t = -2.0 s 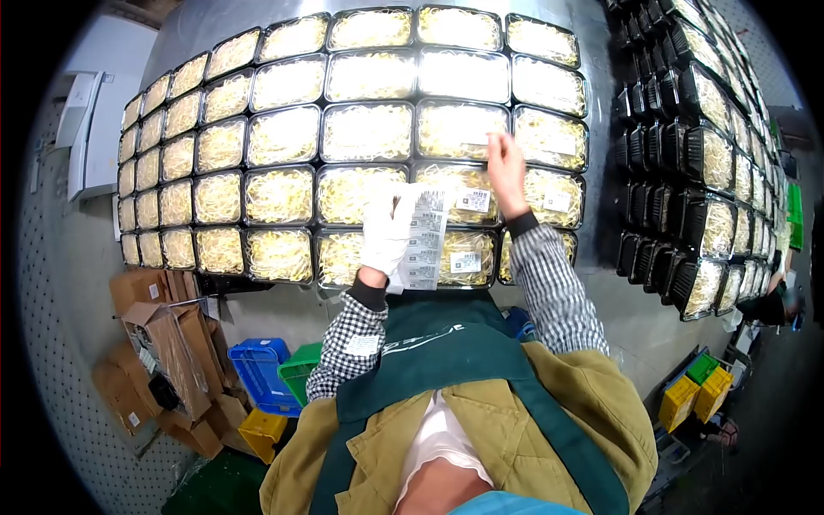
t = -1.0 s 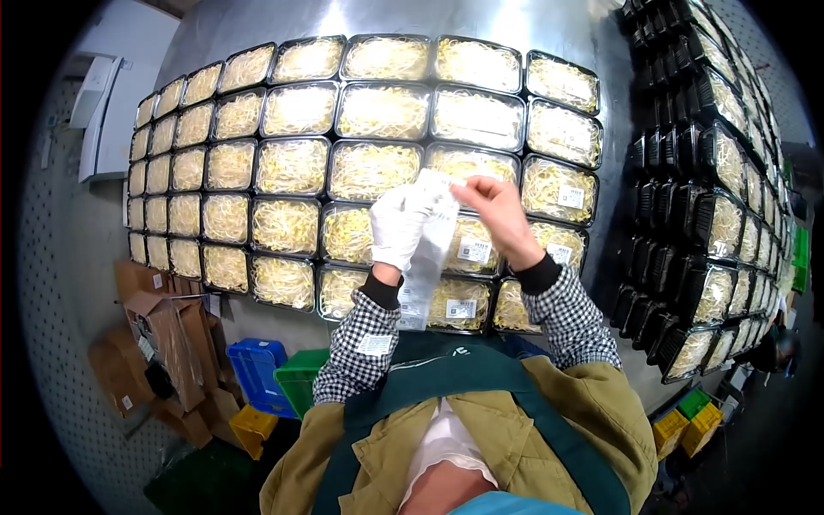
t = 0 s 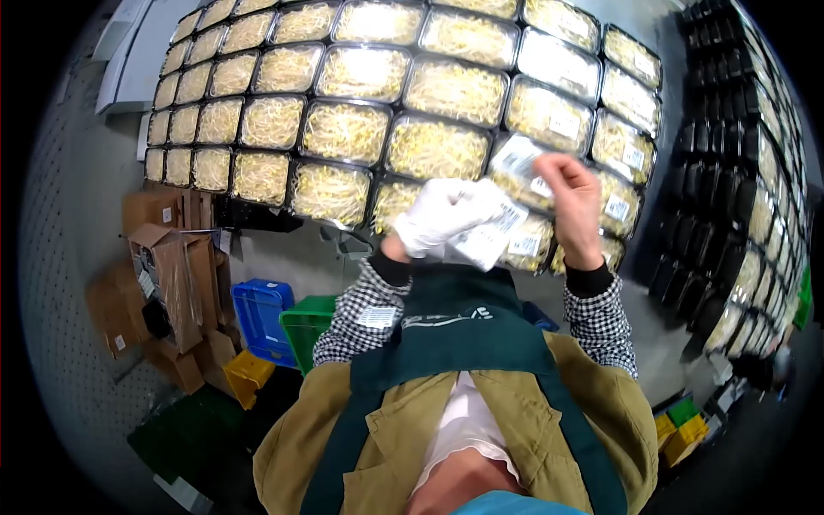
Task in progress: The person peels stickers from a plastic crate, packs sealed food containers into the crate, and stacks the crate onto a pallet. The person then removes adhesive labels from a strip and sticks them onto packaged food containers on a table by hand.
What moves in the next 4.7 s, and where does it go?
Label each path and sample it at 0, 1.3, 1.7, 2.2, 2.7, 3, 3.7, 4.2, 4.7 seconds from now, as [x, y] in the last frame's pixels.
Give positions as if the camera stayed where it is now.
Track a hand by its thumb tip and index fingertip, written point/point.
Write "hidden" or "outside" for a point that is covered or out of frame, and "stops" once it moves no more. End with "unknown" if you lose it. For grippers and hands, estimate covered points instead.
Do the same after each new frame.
strip of white adhesive labels: [489, 234] [359, 247] [383, 232] [384, 186] [397, 177] [412, 154] [408, 140] [376, 149] [352, 158]
left hand: [481, 212]/[482, 206] [364, 232]/[371, 225] [399, 207]/[405, 199] [388, 147]/[395, 145] [401, 129]/[403, 131] [420, 116]/[414, 128] [410, 89]/[413, 93] [374, 119]/[386, 109] [356, 130]/[360, 133]
right hand: [540, 165]/[535, 164] [447, 154]/[465, 145] [453, 157]/[451, 163] [477, 94]/[492, 87] [476, 89]/[493, 76] [446, 117]/[445, 122] [460, 66]/[457, 71] outside [377, 127]/[379, 130]

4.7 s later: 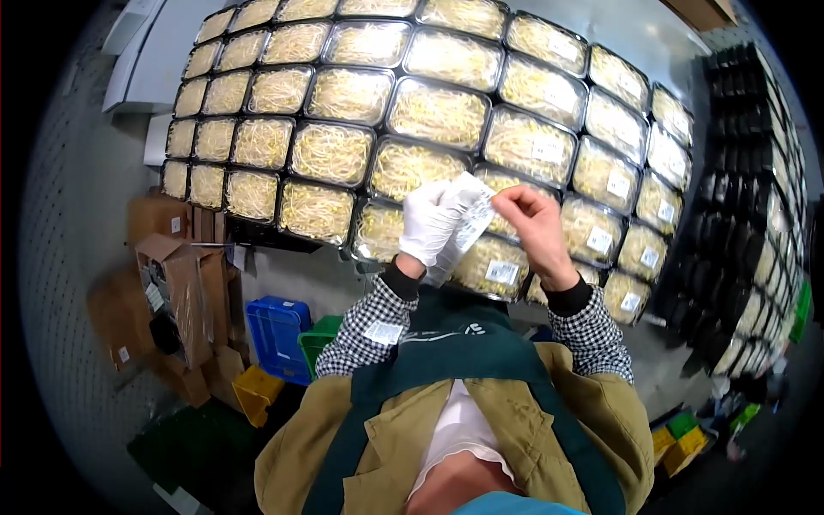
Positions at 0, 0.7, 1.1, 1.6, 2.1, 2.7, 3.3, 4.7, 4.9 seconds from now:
strip of white adhesive labels: [465, 225] [249, 310] [317, 319] [325, 262] [289, 277] [298, 221] [332, 208] [318, 176] [282, 236]
left hand: [471, 198]/[468, 197] [239, 293]/[246, 289] [324, 309]/[335, 303] [320, 244]/[325, 239] [271, 256]/[270, 261] [299, 203]/[310, 189] [351, 177]/[363, 170] [314, 153]/[316, 153] [279, 228]/[287, 223]
right hand: [499, 201]/[494, 201] [407, 250]/[425, 247] [416, 244]/[422, 244] [426, 191]/[435, 183] [527, 184]/[522, 187] [447, 113]/[467, 105] [475, 57]/[488, 69] [343, 129]/[346, 134] [348, 164]/[349, 167]

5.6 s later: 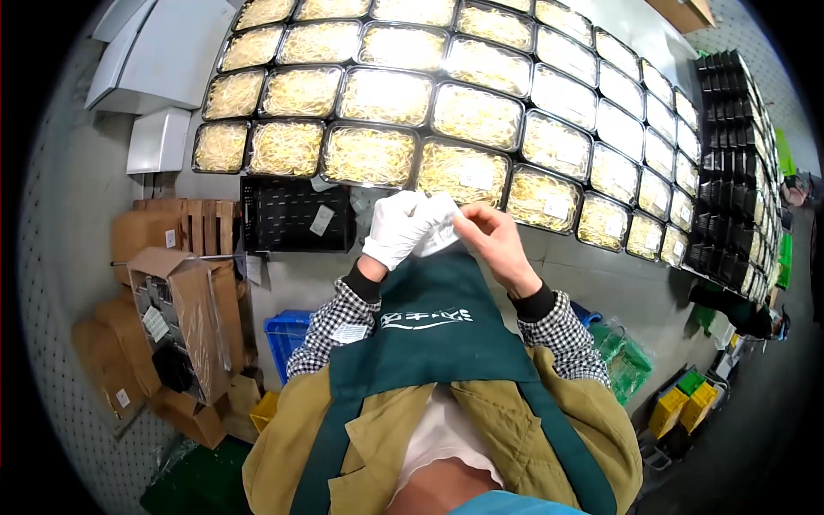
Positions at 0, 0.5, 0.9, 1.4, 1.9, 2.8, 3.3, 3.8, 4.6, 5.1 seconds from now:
strip of white adhesive labels: [439, 225] [443, 183] [471, 160] [470, 124] [482, 101] [458, 78] [430, 133] [250, 222] [337, 158] [355, 124]
left hand: [436, 211]/[430, 210] [445, 164]/[450, 159] [473, 138]/[473, 141] [470, 95]/[469, 96] [487, 70]/[488, 67] [459, 53]/[459, 50] [434, 119]/[428, 118] [233, 219]/[239, 209] [333, 138]/[340, 133] [361, 91]/[368, 90]
right hand: [465, 212]/[461, 212] [493, 116]/[505, 108] [521, 91]/[520, 99] [505, 79]/[504, 79] [509, 22]/[520, 22] outside [479, 71]/[478, 76] [374, 149]/[389, 134] [398, 90]/[409, 80] [412, 38]/[425, 38]

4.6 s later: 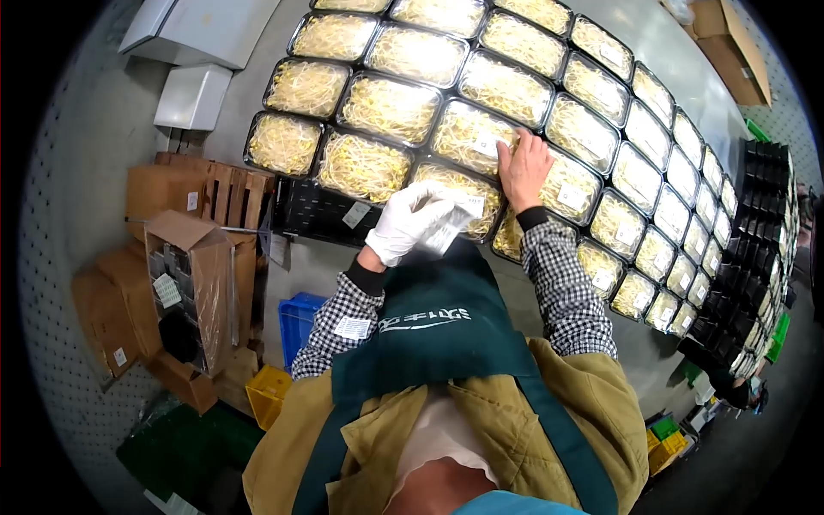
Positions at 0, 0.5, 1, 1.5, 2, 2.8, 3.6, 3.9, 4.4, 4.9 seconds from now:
strip of white adhesive labels: [447, 225] [474, 196] [498, 148] [499, 140] [508, 128] [401, 236] [330, 262] [328, 219] [379, 180] [381, 123]
left hand: [448, 203]/[453, 197] [486, 159]/[490, 156] [503, 117]/[504, 116] [505, 88]/[506, 90] [518, 92]/[518, 88] [406, 206]/[408, 203] [340, 229]/[340, 230] [332, 201]/[339, 191] [388, 142]/[393, 142] [380, 90]/[376, 91]
right hand: [502, 145]/[515, 137] [526, 90]/[538, 92] [534, 104]/[530, 112] [540, 47]/[553, 46] [552, 4]/[560, 10] [466, 140]/[468, 146] [380, 162]/[387, 164] [399, 109]/[410, 104] [433, 69]/[438, 74] [423, 58]/[426, 60]

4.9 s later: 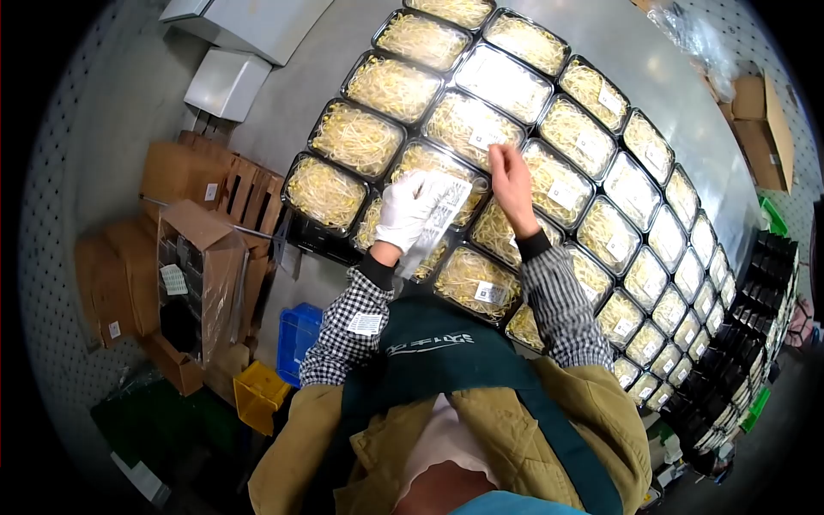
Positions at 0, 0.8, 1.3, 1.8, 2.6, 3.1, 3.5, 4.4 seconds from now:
strip of white adhesive labels: [435, 221] [462, 169] [468, 179] [441, 128] [374, 144] [355, 171] [369, 169] [336, 238]
left hand: [440, 187]/[434, 184] [459, 138]/[455, 140] [473, 139]/[478, 131] [438, 107]/[433, 110] [379, 121]/[374, 121] [358, 138]/[364, 129] [369, 146]/[366, 156] [336, 220]/[337, 217]
right hand: [486, 156]/[487, 154] [514, 109]/[507, 115] [544, 43]/[555, 46] [466, 89]/[461, 96] [392, 105]/[389, 110] [428, 39]/[445, 40] [385, 133]/[388, 138] [354, 184]/[361, 186]

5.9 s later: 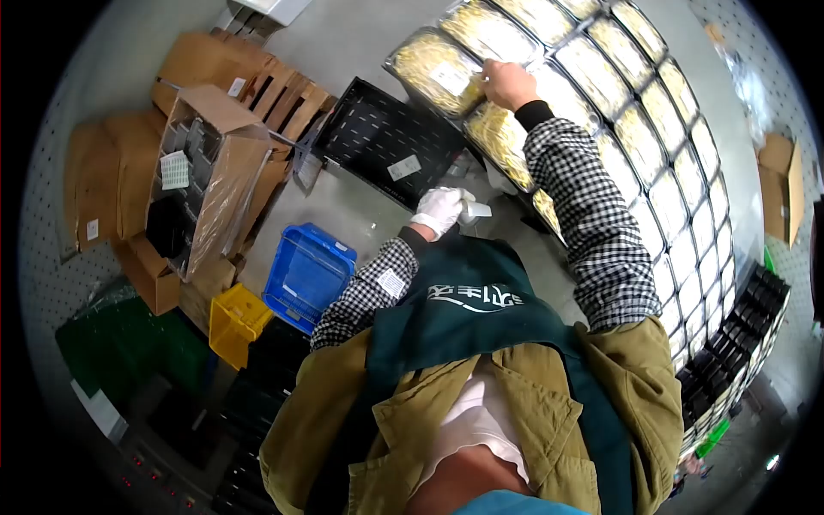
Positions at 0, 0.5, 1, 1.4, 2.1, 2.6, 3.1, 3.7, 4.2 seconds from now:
strip of white adhesive labels: [471, 211] [512, 264] [546, 310] [566, 341] [678, 415] [693, 387] hidden hidden hidden
sealed black tray of bean sprouts: hidden hidden [694, 321] [694, 321] [694, 321] [692, 319] [711, 357] [679, 354] [675, 347]
left hand: [461, 204]/[466, 200] [482, 191]/[481, 180] [471, 169]/[467, 166] [570, 338]/[567, 335] [677, 420]/[675, 419] [696, 384]/[696, 381] [690, 361]/[690, 357] [682, 369]/[688, 361] [667, 371]/[693, 352]
right hand: [482, 80]/[490, 77] [623, 320]/[619, 320] [607, 391]/[604, 390] [621, 387]/[618, 386] [678, 384]/[677, 382] [702, 328]/[705, 327] [716, 365]/[717, 365] [681, 371]/[694, 355] [670, 376]/[694, 354]

